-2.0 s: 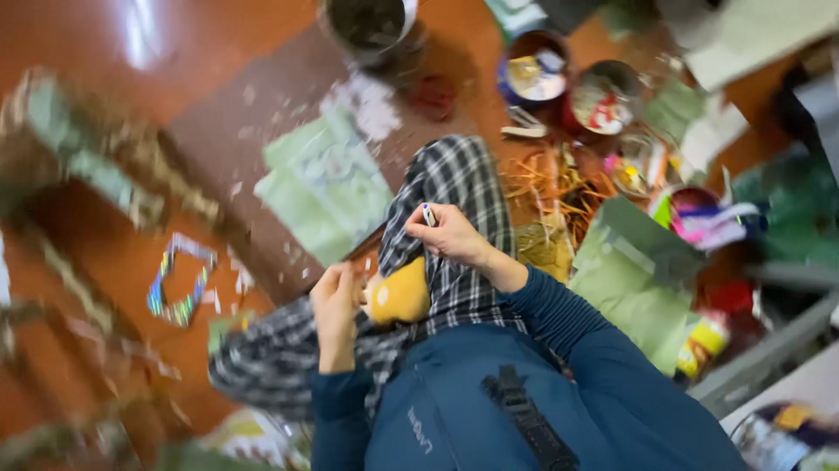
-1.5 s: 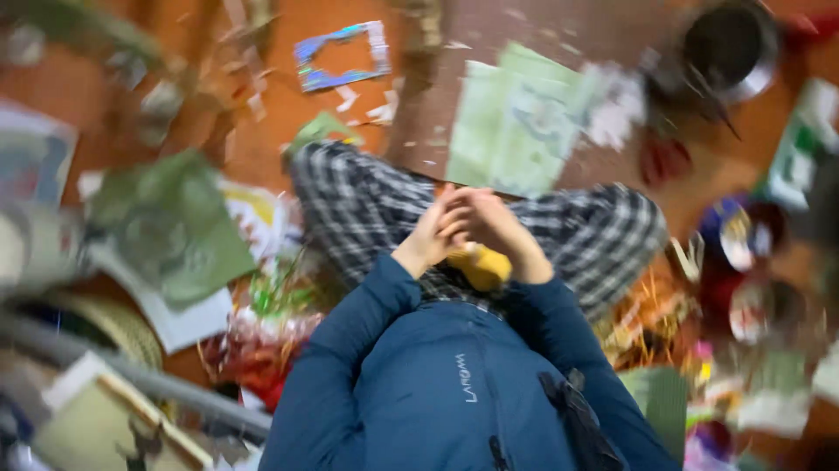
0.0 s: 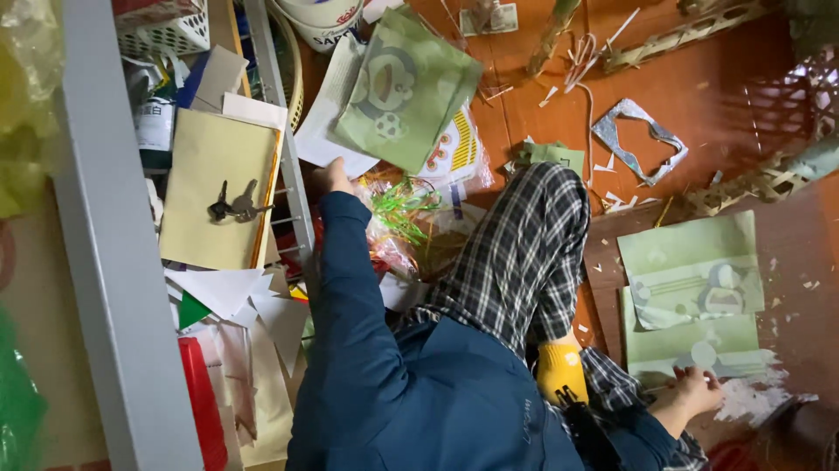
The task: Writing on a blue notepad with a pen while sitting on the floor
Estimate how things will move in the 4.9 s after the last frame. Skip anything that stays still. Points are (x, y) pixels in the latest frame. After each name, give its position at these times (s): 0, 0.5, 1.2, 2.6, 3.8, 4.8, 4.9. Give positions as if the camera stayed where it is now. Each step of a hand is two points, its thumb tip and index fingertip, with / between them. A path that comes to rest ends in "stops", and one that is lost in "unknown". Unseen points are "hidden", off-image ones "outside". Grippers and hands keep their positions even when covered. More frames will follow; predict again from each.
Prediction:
blue notepad: (328, 120) (396, 80) (609, 253) (698, 338) (766, 278) (735, 287) (735, 287)
blue and white pen: hidden hidden hidden (744, 409) (730, 252) (747, 247) (738, 247)
left hand: (337, 158)/(330, 164) (405, 139)/(399, 111) (539, 320)/(561, 298) (659, 252)/(662, 245) (661, 257)/(690, 240) stops
right hand: (698, 365)/(710, 368) (704, 342)/(703, 348) (589, 295)/(598, 291) (719, 400)/(727, 397) (724, 221)/(730, 219) (744, 218)/(748, 216) (736, 221)/(742, 217)

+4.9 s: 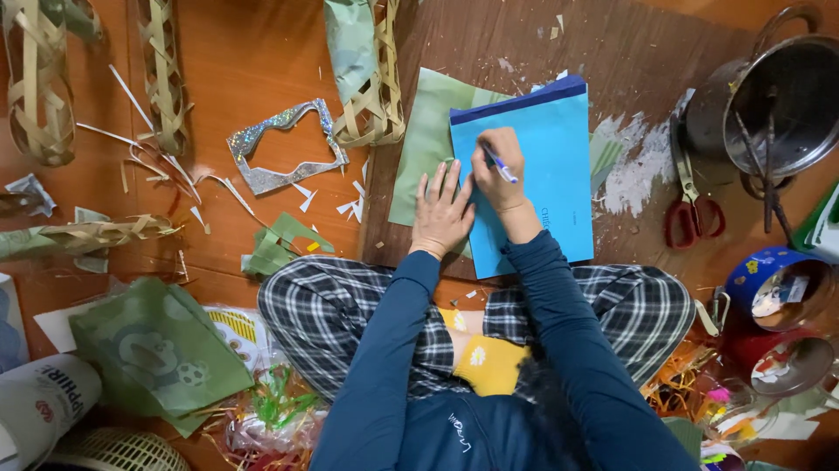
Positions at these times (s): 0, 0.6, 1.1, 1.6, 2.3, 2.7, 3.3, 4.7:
blue and white pen: (499, 164) (558, 149) (547, 154) (564, 171) (530, 194) (530, 191) (531, 191) (525, 170)
left hand: (475, 202)/(474, 173) (475, 202)/(476, 172) (475, 204)/(476, 174) (482, 218)/(484, 190) (484, 221)/(485, 193) (484, 219)/(485, 190) (489, 216)/(493, 188) (479, 204)/(479, 174)
right hand: (478, 143)/(476, 141) (526, 130)/(528, 127) (523, 133)/(524, 131) (537, 152)/(539, 150) (499, 175)/(504, 173) (502, 170)/(506, 169) (505, 172)/(505, 170) (495, 149)/(497, 146)

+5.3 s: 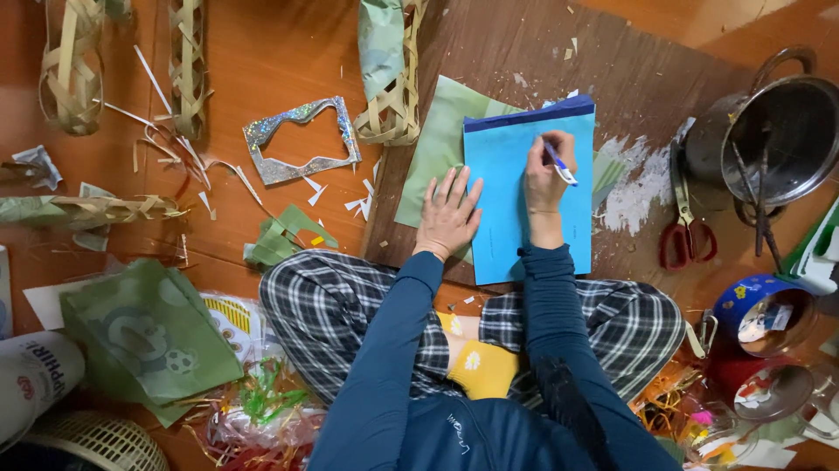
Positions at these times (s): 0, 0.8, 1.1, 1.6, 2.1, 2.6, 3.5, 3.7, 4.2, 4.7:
blue and white pen: (558, 162) (519, 194) (514, 193) (501, 199) (501, 196) (506, 193) (540, 184) (539, 185) (551, 192) (560, 193)
left hand: (481, 207)/(485, 178) (485, 214)/(489, 182) (481, 211)/(486, 183) (482, 213)/(478, 187) (479, 213)/(477, 188) (478, 213)/(478, 184) (481, 213)/(481, 183) (479, 212)/(480, 181) (486, 221)/(487, 190) (492, 225)/(491, 193)
right hand: (538, 137)/(542, 135) (493, 175)/(496, 174) (490, 171)/(492, 167) (480, 177)/(480, 172) (481, 173)/(480, 173) (488, 171)/(488, 170) (515, 165)/(516, 162) (513, 164)/(515, 162) (524, 174)/(527, 173) (532, 173)/(536, 171)

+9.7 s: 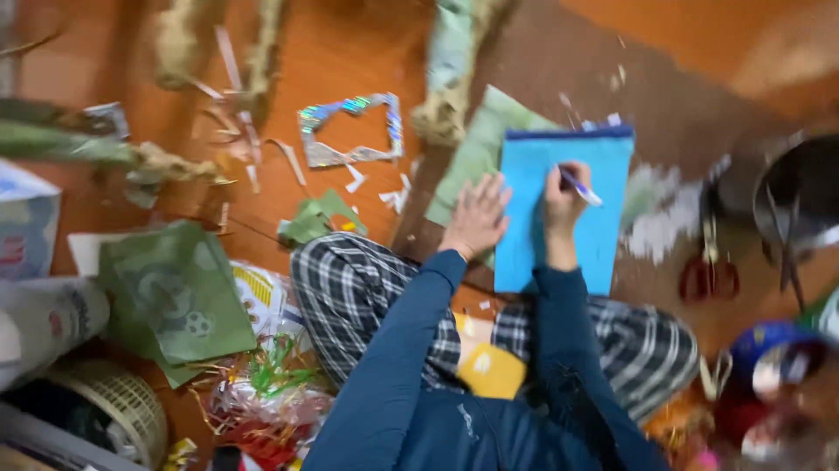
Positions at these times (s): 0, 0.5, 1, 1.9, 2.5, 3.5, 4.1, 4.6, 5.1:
blue notepad: (561, 212) (561, 212) (561, 212) (561, 212) (561, 212) (561, 212) (550, 194) (548, 188) (541, 196)
blue and white pen: (581, 188) (567, 183) (541, 192) (522, 197) (519, 199) (542, 198) (536, 156) (545, 133) (572, 191)
left hand: (507, 216)/(513, 187) (503, 213)/(505, 182) (499, 214)/(503, 184) (496, 218)/(497, 190) (496, 216)/(495, 190) (496, 216)/(499, 186) stops
right hand: (554, 169)/(557, 168) (540, 163)/(544, 162) (517, 171)/(519, 170) (501, 174)/(503, 173) (501, 177)/(500, 176) (526, 172)/(527, 172) (527, 136)/(523, 118) (529, 121)/(534, 104) (565, 157)/(567, 143)

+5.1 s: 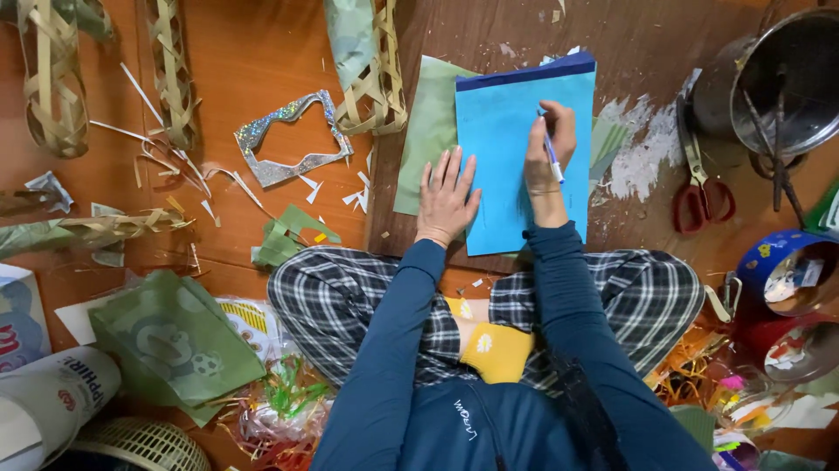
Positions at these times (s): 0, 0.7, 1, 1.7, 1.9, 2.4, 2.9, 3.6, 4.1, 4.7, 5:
blue and white pen: (551, 152) (546, 150) (547, 152) (546, 151) (544, 143) (545, 140) (547, 141) (549, 163) (500, 171) (485, 177) (494, 174)
left hand: (481, 188)/(476, 154) (479, 187)/(474, 155) (479, 188)/(475, 155) (479, 188)/(475, 155) (481, 187)/(477, 153) (481, 188)/(476, 154) (481, 188)/(477, 156) (475, 196)/(472, 163) (479, 194)/(473, 167) (473, 196)/(463, 168) (472, 197)/(464, 167)
right hand: (538, 115)/(537, 98) (536, 118)/(538, 117) (535, 119)/(537, 117) (527, 118)/(534, 115) (520, 117)/(523, 117) (524, 112)/(525, 112) (530, 113)/(531, 113) (525, 134)/(527, 130) (476, 149)/(479, 148) (461, 152)/(462, 153) (473, 147)/(474, 148)

